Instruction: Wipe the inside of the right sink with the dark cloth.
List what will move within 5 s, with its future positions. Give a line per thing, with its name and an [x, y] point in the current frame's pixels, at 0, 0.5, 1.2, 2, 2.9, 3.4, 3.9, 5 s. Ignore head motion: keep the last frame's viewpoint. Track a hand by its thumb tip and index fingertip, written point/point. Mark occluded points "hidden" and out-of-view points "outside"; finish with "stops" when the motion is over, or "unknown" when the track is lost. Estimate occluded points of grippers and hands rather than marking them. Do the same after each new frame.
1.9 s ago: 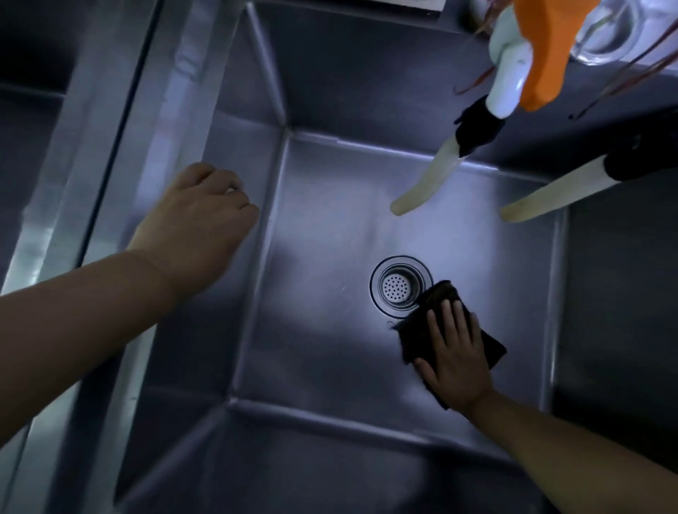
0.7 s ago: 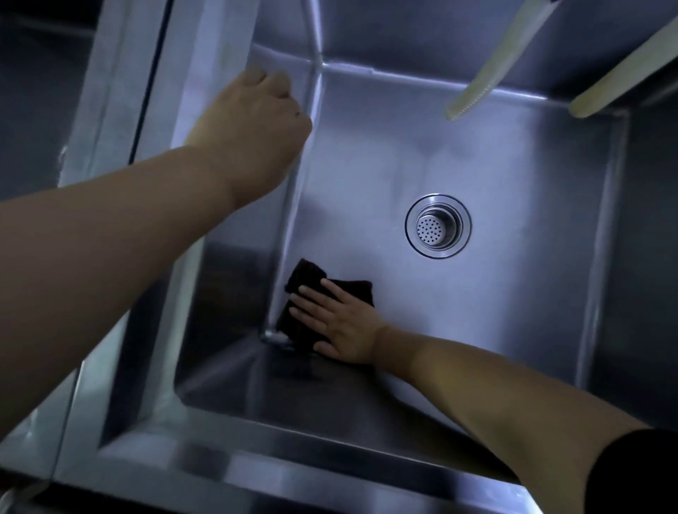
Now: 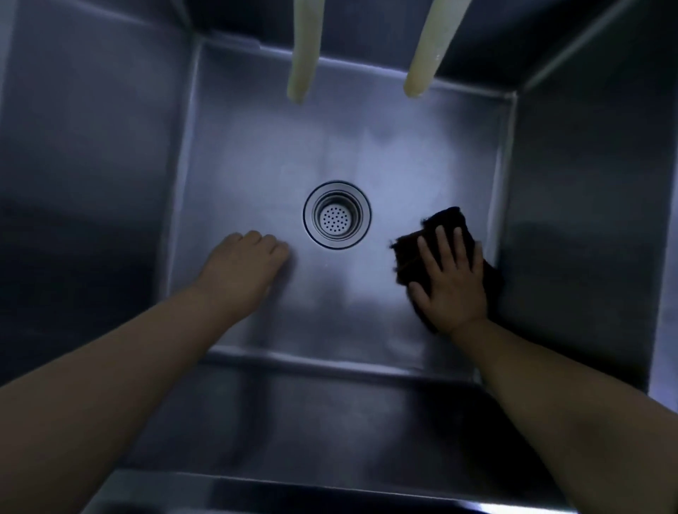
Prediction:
dark brown cloth: [445, 265] [409, 304] [433, 164] [237, 106] [466, 157] [436, 273] [465, 168] [408, 180]
left hand: [248, 292]/[268, 254] [287, 292]/[290, 229] [285, 286]/[280, 222] [277, 258]/[275, 218] [279, 267]/[277, 219] [280, 267]/[278, 221] [285, 283]/[279, 222] [243, 236]/[238, 200]
right hand: [413, 282]/[421, 238] [380, 333]/[387, 282] [398, 162]/[436, 133] [210, 134]/[204, 85] [433, 157]/[463, 126] [399, 273]/[436, 246] [431, 173]/[463, 136] [366, 191]/[399, 157]

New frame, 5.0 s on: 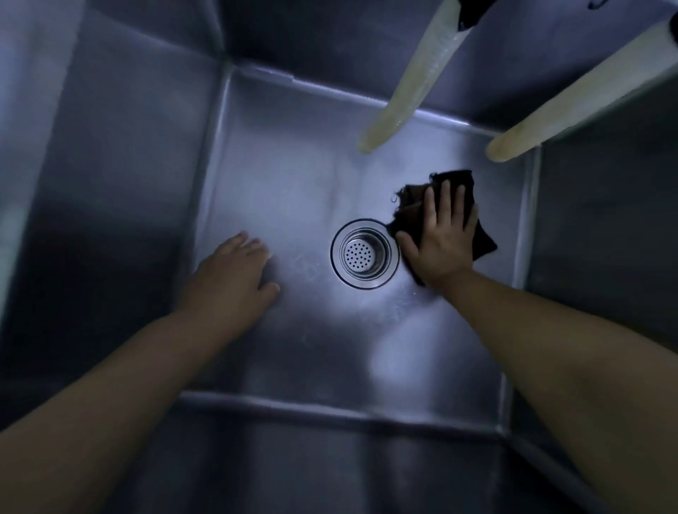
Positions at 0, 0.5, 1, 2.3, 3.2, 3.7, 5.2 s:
dark brown cloth: [441, 223] [355, 182] [349, 310] [257, 137] [453, 250] [300, 309] hidden
left hand: [278, 280]/[270, 240] [249, 262]/[242, 241] [256, 284]/[245, 263] [93, 213]/[104, 231] [79, 217]/[90, 232] [85, 235]/[91, 252] unknown
right hand: [398, 232]/[430, 197] [316, 213]/[330, 160] [332, 349]/[317, 302] [225, 167]/[225, 120] [416, 262]/[437, 225] [273, 349]/[269, 298] unknown

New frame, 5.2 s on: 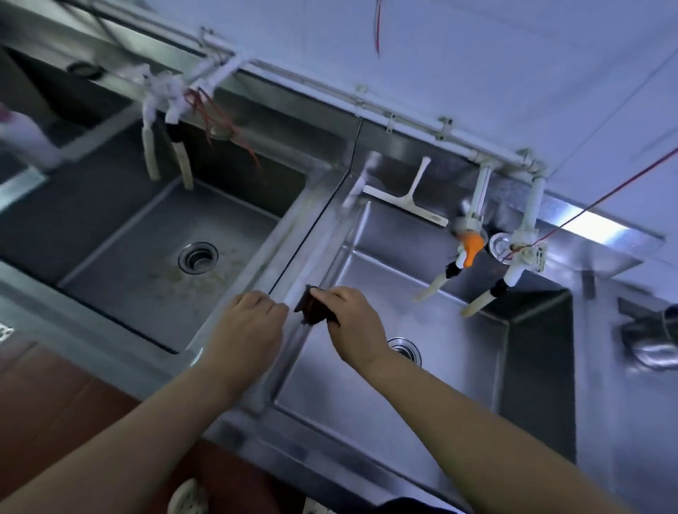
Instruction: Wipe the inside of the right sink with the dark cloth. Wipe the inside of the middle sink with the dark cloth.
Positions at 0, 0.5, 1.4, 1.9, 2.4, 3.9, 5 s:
dark brown cloth: [316, 306] [120, 271] [85, 255] [66, 280] [131, 239] [178, 190] [159, 247]
left hand: [273, 328]/[272, 326] outside outside [24, 203]/[30, 210] [35, 216]/[38, 219] [35, 217]/[51, 214] [110, 262]/[123, 231]
right hand: [339, 317]/[314, 295] [144, 277]/[118, 247] [97, 255]/[80, 252] [57, 277]/[68, 274] [116, 241]/[132, 233] [160, 191]/[172, 178] [146, 253]/[149, 234]

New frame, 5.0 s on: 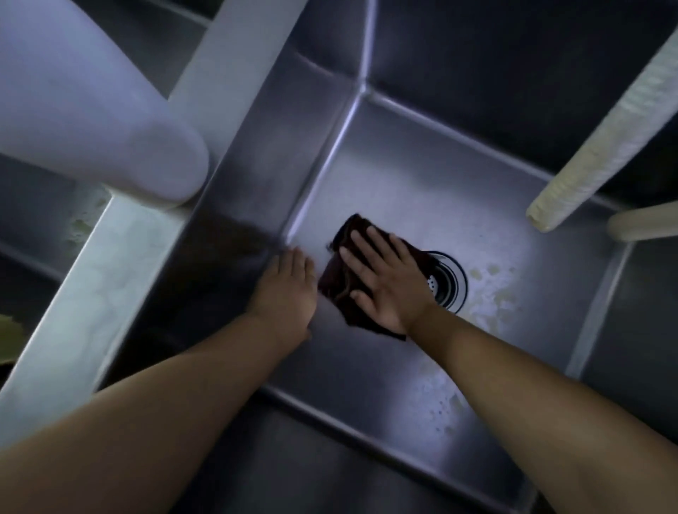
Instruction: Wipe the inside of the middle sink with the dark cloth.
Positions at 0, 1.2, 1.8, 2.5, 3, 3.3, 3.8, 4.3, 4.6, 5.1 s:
dark brown cloth: [374, 278] [531, 227] [512, 260] [370, 156] [542, 249] [513, 301] [391, 338] [435, 242] [487, 281] [421, 318]
left hand: [309, 326]/[307, 252] [307, 334]/[304, 255] [307, 332]/[304, 255] [308, 329]/[304, 252] [313, 337]/[307, 255] stops
right hand: [355, 290]/[346, 247] [507, 217]/[532, 184] [493, 239]/[542, 233] [345, 164]/[353, 119] [516, 236]/[544, 209] [482, 290]/[513, 260] [358, 333]/[388, 296] [406, 236]/[440, 203] [462, 272]/[498, 247] [396, 299]/[420, 288]

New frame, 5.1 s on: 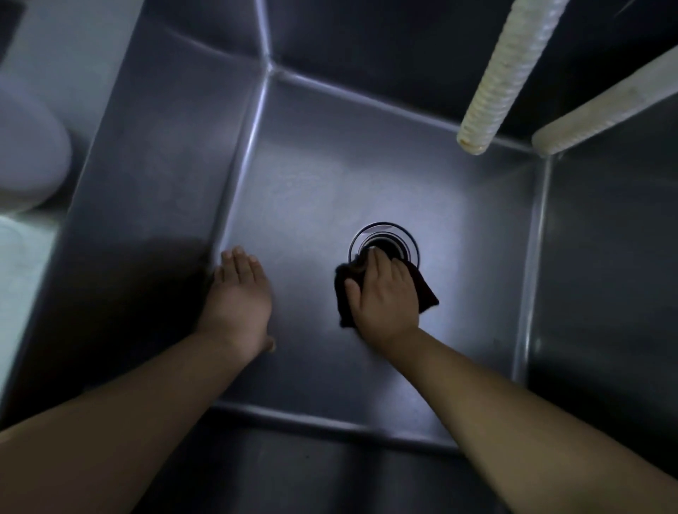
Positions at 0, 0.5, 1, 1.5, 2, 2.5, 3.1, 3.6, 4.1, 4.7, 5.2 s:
dark brown cloth: [381, 290] [392, 281] [396, 284] [403, 333] [472, 277] [348, 305] [411, 327] [476, 204] [438, 321] [495, 184] [484, 310]
left hand: [272, 343]/[248, 253] [274, 342]/[248, 254] [275, 342]/[249, 253] [276, 343]/[249, 254] [273, 344]/[247, 255] [271, 343]/[246, 252] [276, 346]/[250, 255] [341, 333]/[343, 255] [338, 320]/[341, 255] [336, 325]/[341, 256] [348, 338]/[343, 257]
right hand: [352, 277]/[374, 262] [367, 273]/[383, 277] [364, 286]/[386, 278] [372, 354]/[385, 305] [441, 288]/[467, 246] [309, 329]/[336, 272] [384, 355]/[382, 299] [446, 218]/[465, 172] [397, 342]/[429, 292] [463, 181]/[493, 143] [443, 319]/[479, 279]

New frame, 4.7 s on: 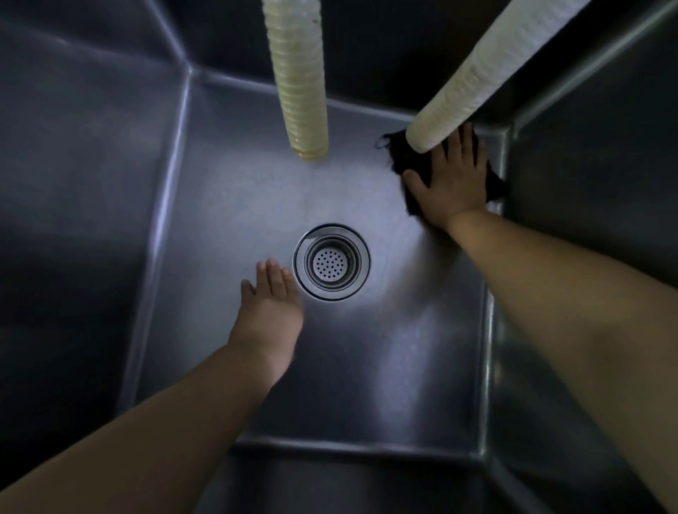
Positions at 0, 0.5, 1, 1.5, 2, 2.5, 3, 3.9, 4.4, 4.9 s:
dark brown cloth: [445, 172] [439, 308] [284, 326] [244, 385] [390, 380] [406, 335] [464, 280] [270, 408] [343, 387] [413, 216]
left hand: [281, 337]/[281, 264] [292, 351]/[282, 265] [139, 327]/[148, 294] [146, 324]/[158, 299] [309, 390]/[325, 378] [402, 389]/[433, 345] [491, 328]/[496, 277] [274, 450]/[314, 432] [343, 429]/[375, 405] [443, 252]/[458, 205]
right hand: [409, 171]/[440, 127] [397, 321]/[434, 274] [252, 365]/[265, 299] [237, 429]/[208, 384] [469, 361]/[433, 310] [635, 300]/[631, 306] [619, 298]/[628, 307] [575, 308]/[608, 315] [505, 291]/[506, 288] [544, 255]/[551, 256]

